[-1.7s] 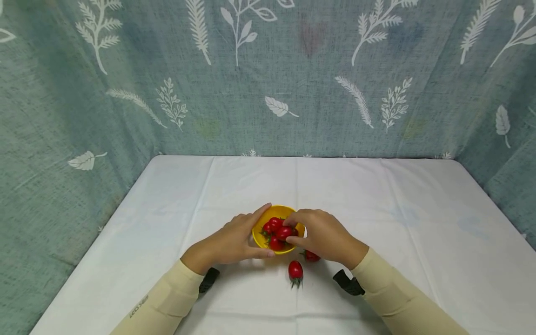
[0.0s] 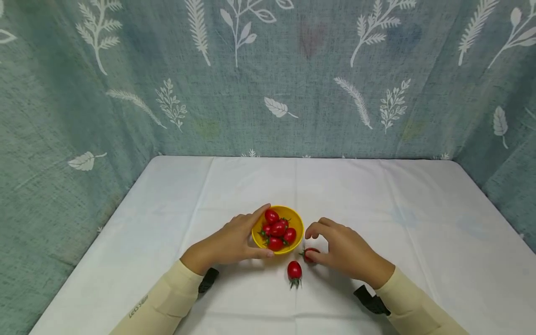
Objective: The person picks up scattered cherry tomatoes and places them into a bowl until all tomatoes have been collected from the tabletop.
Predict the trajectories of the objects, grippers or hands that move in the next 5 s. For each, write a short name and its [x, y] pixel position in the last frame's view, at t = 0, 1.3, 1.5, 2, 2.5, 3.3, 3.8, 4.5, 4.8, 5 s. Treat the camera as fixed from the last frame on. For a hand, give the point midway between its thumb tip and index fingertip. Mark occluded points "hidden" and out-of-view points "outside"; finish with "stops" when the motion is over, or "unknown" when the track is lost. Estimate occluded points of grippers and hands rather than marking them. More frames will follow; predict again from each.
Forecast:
red cherry tomato: [311, 255] [312, 249] [312, 247] [311, 240] [310, 234] [293, 227] [292, 228] [292, 234] stops
right hand: [297, 248] [300, 253] [299, 250] [299, 243] [298, 237] [281, 229] [280, 228] [302, 239] [321, 246] [330, 247]

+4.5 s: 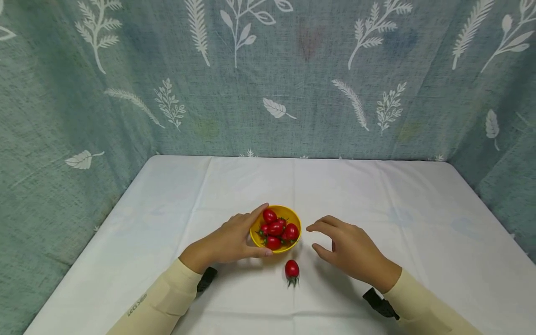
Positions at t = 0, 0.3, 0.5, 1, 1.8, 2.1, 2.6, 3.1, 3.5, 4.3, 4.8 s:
red cherry tomato: hidden [348, 251] [348, 251] [348, 251] [345, 250] [343, 247] [329, 235] [309, 225] [300, 220] [290, 223] [289, 225]
right hand: [300, 239] [319, 245] [328, 247] [336, 254] [332, 252] [330, 250] [316, 238] [296, 228] [287, 223] [279, 225] [278, 227]

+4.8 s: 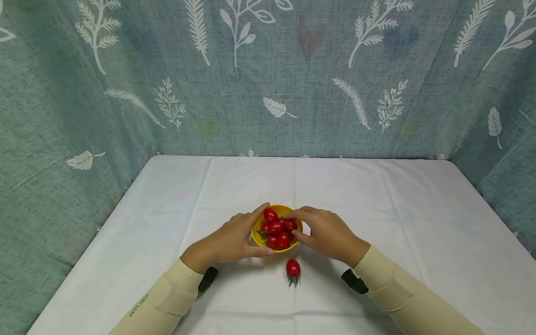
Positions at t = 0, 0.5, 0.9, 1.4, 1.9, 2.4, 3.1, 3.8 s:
red cherry tomato: [293, 269] [293, 269] [293, 269] [293, 269] [291, 270] [291, 272] [294, 259] [290, 229]
right hand: [279, 226] [283, 230] [288, 244] [285, 265] [280, 272] [279, 274] [283, 261] [278, 230]

